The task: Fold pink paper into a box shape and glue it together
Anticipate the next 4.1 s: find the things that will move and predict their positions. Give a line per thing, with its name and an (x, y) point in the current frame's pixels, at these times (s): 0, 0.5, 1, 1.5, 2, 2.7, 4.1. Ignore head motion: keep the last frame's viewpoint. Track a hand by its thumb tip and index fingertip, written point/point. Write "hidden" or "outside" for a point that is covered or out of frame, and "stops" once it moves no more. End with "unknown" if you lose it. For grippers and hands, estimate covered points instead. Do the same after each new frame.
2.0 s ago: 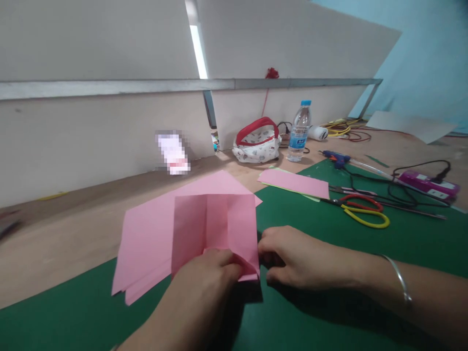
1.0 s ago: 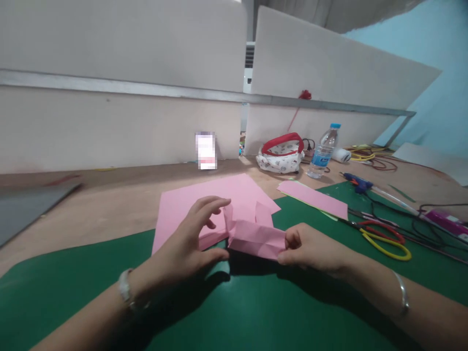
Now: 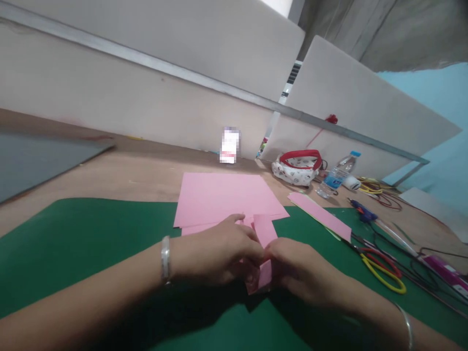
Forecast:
folded pink paper: (262, 252) (256, 262) (255, 278) (250, 278) (248, 284) (253, 275) (253, 238)
left hand: (251, 275)/(254, 283) (244, 292)/(255, 305) (238, 278)/(228, 290) (230, 293)/(225, 297) (235, 310)/(224, 309) (234, 303)/(258, 218) (246, 278)/(262, 279)
right hand: (277, 274)/(264, 269) (262, 286)/(257, 304) (262, 313)/(251, 331) (265, 340)/(244, 345) (242, 316)/(231, 343) (255, 322)/(238, 294) (242, 282)/(241, 286)

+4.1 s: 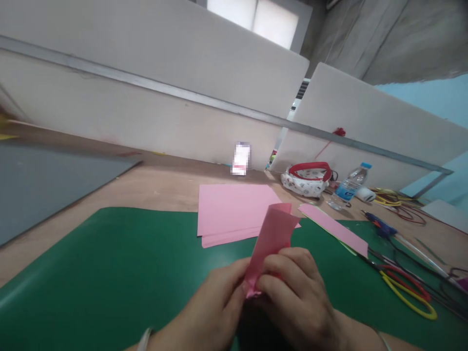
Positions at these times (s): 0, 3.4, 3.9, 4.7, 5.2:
folded pink paper: (269, 246) (262, 258) (255, 260) (257, 268) (255, 273)
left hand: (264, 284)/(279, 286) (260, 263)/(258, 258) (236, 309)/(256, 290) (236, 327)/(266, 298) (241, 333)/(257, 304)
right hand: (262, 286)/(260, 290) (276, 265)/(276, 263) (262, 299)/(266, 301) outside/(267, 304) outside/(273, 273)

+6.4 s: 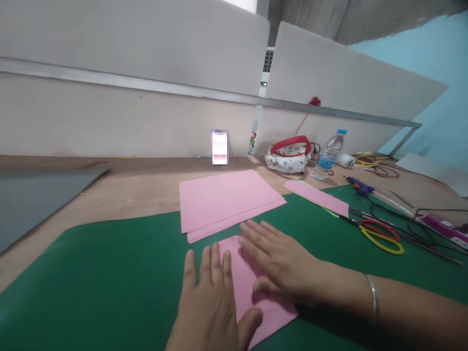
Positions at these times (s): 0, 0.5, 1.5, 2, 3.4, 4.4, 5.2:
folded pink paper: (250, 289) (252, 285) (248, 283) (247, 283) (252, 280) (261, 294) (234, 238)
left hand: (253, 305)/(229, 257) (247, 303)/(232, 254) (208, 263)/(225, 272) (202, 280)/(225, 278) (219, 263)/(228, 261) (225, 322)/(239, 287) (241, 245)/(245, 247)
right hand: (248, 298)/(237, 245) (255, 252)/(243, 229) (276, 262)/(249, 261) (267, 261)/(259, 270) (284, 258)/(271, 265) (289, 328)/(304, 334) (257, 250)/(255, 253)

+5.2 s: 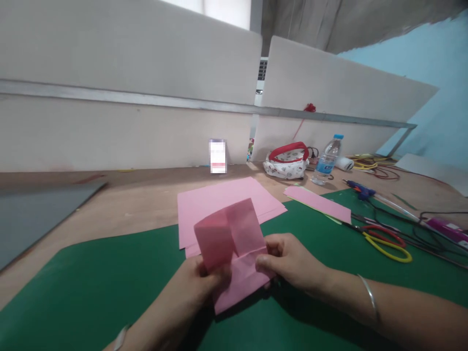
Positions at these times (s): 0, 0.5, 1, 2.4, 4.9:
folded pink paper: (234, 253) (267, 219) (260, 276) (257, 252) (248, 232)
left hand: (241, 262)/(246, 263) (233, 246)/(239, 256) (238, 255)/(248, 240) (244, 274)/(232, 238) (226, 255)/(243, 254)
right hand: (258, 266)/(256, 269) (262, 246)/(260, 244) unknown

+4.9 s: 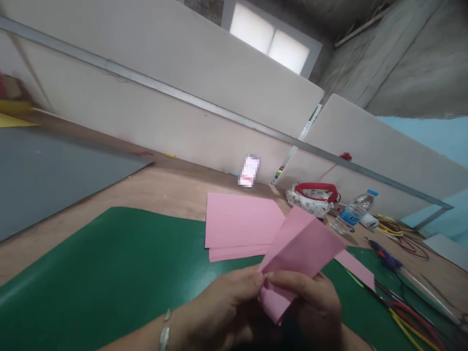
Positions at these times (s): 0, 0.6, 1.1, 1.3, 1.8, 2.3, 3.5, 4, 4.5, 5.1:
folded pink paper: (295, 257) (296, 252) (289, 258) (292, 259) (290, 256) (293, 254) (269, 258) (266, 266) (275, 289) (272, 310)
left hand: (274, 272)/(289, 279) (274, 309)/(290, 283) (272, 311)/(271, 314) (273, 300)/(273, 322) (268, 309)/(274, 315) (274, 297)/(283, 294) unknown
right hand: (273, 279)/(258, 279) (292, 277)/(284, 283) (295, 283)/(275, 284) (295, 283)/(276, 263) (295, 284)/(280, 284) (287, 285)/(276, 284) (309, 295)/(308, 274) (311, 304)/(306, 281) (299, 317)/(285, 302) (289, 322)/(284, 308)

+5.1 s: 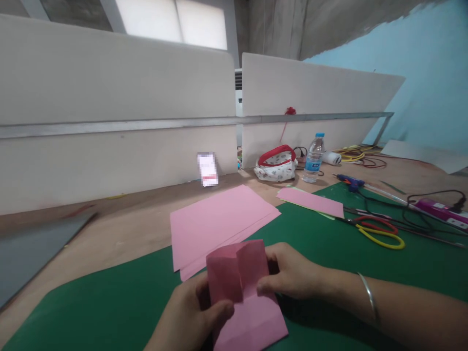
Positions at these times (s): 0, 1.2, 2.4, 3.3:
folded pink paper: (244, 294) (245, 309) (253, 311) (230, 256)
left hand: (231, 307)/(237, 295) (233, 311)/(246, 295) (230, 289)/(236, 283) (221, 286)/(224, 258)
right hand: (262, 296)/(254, 287) (262, 303)/(241, 290) (258, 277)/(257, 279) (256, 270)/(242, 257)

